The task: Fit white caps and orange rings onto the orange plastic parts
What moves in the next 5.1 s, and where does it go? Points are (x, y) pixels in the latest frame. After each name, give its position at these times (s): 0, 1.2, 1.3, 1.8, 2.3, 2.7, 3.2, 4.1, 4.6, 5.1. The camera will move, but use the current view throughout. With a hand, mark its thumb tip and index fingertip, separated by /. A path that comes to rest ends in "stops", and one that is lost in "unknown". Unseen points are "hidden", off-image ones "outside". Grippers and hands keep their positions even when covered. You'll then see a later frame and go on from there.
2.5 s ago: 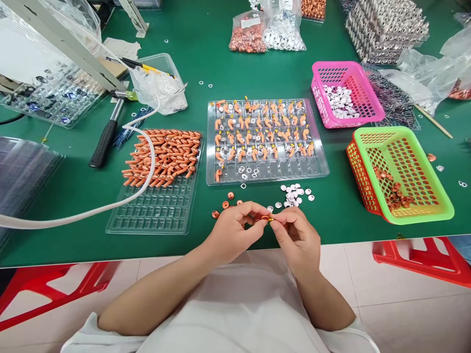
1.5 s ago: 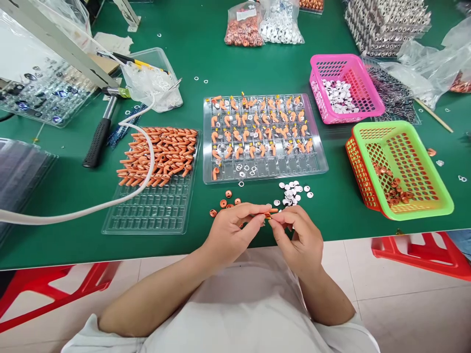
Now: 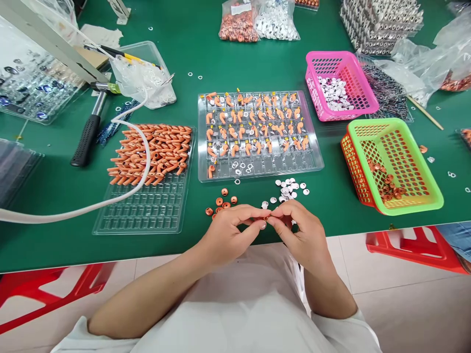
orange bent plastic part: (266, 219) (261, 219) (260, 219) (260, 218) (259, 210) (263, 210) stops
left hand: (263, 221)/(275, 217) (260, 221)/(264, 217) (259, 221)/(263, 217) (256, 222)/(260, 220) (258, 213)/(257, 212) (258, 214)/(261, 213) (257, 216)/(262, 215) (261, 211)/(260, 210) stops
right hand: (272, 219)/(272, 221) (267, 218)/(263, 220) (266, 218)/(262, 221) (266, 218)/(262, 222) (270, 216)/(265, 215) (265, 218)/(257, 216) (261, 219)/(261, 217) (265, 216)/(263, 211) stops

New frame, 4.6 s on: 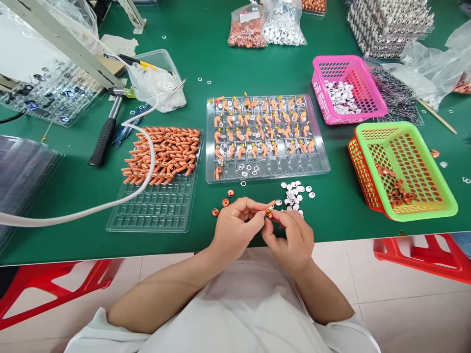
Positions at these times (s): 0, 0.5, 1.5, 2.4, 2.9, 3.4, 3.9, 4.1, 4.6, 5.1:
orange bent plastic part: (269, 209) (270, 211) (271, 220) (272, 228) (271, 229) (270, 229) (269, 230) (268, 229) (267, 226) (269, 224)
left hand: (266, 213)/(267, 212) (268, 215)/(270, 213) (266, 219)/(270, 217) (266, 229)/(273, 229) (264, 229)/(271, 229) (264, 230)/(272, 230) (262, 230)/(271, 232) (261, 230)/(270, 231) (258, 227)/(268, 228) (257, 227)/(268, 225)
right hand: (269, 219)/(269, 215) (270, 218)/(268, 214) (274, 222)/(271, 215) (276, 232)/(269, 223) (275, 232)/(270, 222) (274, 234)/(270, 223) (274, 234)/(269, 223) (272, 233)/(268, 222) (271, 234)/(268, 220) (270, 231)/(267, 221)

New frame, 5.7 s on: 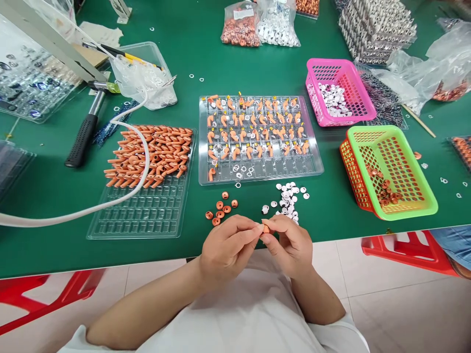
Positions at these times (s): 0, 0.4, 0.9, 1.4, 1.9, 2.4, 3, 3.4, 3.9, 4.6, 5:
orange bent plastic part: (266, 228) (266, 231) (267, 231) (265, 241) (263, 240) (257, 230) (262, 228) (264, 233) (264, 234) (265, 233) (262, 237)
left hand: (255, 235)/(265, 234) (256, 237)/(266, 237) (261, 232)/(261, 222) (267, 242)/(261, 240) (269, 243)/(264, 240) (267, 243)/(263, 235) (259, 228)/(263, 228) (262, 230)/(268, 231) (260, 237)/(269, 235) (263, 236)/(268, 232) (267, 230)/(258, 226)
right hand: (266, 236)/(263, 226) (266, 237)/(264, 228) (271, 235)/(265, 225) (273, 245)/(256, 237) (274, 245)/(258, 238) (272, 236)/(257, 230) (267, 235)/(264, 221) (265, 237)/(263, 227) (266, 238)/(263, 232) (267, 238)/(263, 232) (264, 242)/(256, 236)

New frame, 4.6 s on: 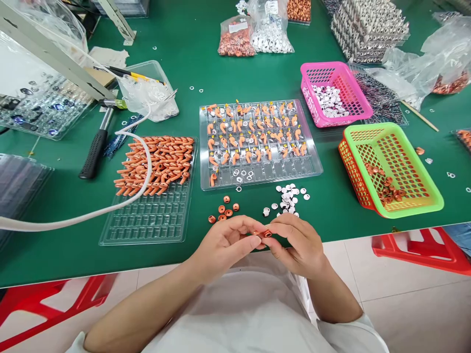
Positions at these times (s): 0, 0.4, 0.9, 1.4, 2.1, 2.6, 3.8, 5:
orange bent plastic part: (264, 234) (262, 238) (262, 237) (261, 235) (262, 232) (260, 237) (260, 232) (249, 222)
left hand: (262, 237)/(267, 233) (266, 231)/(258, 227) (264, 231)/(262, 226) (262, 230)/(262, 226) (262, 239)/(264, 223) (267, 254)/(270, 225) (267, 249)/(267, 221) (248, 228)/(246, 225)
right hand: (267, 240)/(263, 233) (264, 243)/(256, 238) (264, 241)/(258, 234) (261, 239)/(254, 228) (261, 240)/(258, 230) (263, 245)/(260, 240) (262, 238)/(259, 235) (260, 237)/(251, 223)

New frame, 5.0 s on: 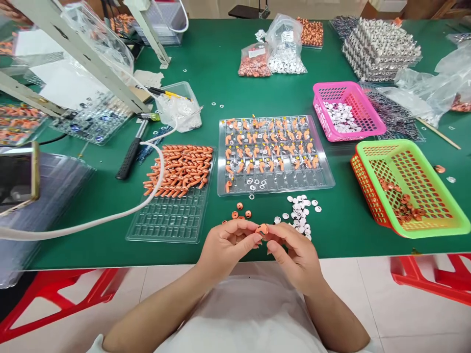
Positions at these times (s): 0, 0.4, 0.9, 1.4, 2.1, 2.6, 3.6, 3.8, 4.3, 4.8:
orange bent plastic part: (263, 229) (171, 200) (186, 194) (183, 191) (184, 191) (191, 193) (186, 192) (186, 191) (178, 196) hidden
left hand: (262, 235)/(260, 232) (171, 204)/(173, 200) (185, 196)/(189, 197) (185, 194)/(187, 199) (188, 192)/(187, 204) (193, 197)/(191, 199) (189, 195)/(188, 202) (190, 195)/(187, 201) (190, 198)/(182, 203) (243, 216)/(239, 212)
right hand: (273, 245)/(265, 230) (278, 246)/(269, 235) (272, 246)/(260, 233) (271, 244)/(260, 235) (273, 244)/(260, 236) (271, 244)/(261, 237) (270, 244)/(260, 237) (270, 244)/(260, 237) (280, 247)/(271, 238) (312, 168)/(306, 167)

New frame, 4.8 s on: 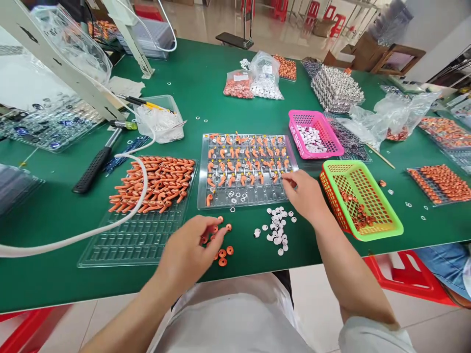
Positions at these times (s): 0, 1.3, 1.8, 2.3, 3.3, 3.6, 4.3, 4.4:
orange bent plastic part: (276, 178) (264, 260) (259, 256) (254, 245) (262, 249) (261, 247) (268, 251) (268, 252)
left hand: (222, 230)/(218, 226) (256, 265)/(256, 267) (251, 251)/(250, 256) (254, 238)/(251, 237) (248, 242)/(258, 239) (246, 248)/(259, 244) stops
right hand: (286, 182)/(281, 180) (256, 267)/(257, 263) (255, 257)/(252, 250) (258, 251)/(254, 248) (256, 254)/(258, 236) (257, 248)/(255, 245) (255, 254)/(251, 256) (256, 253)/(252, 254)

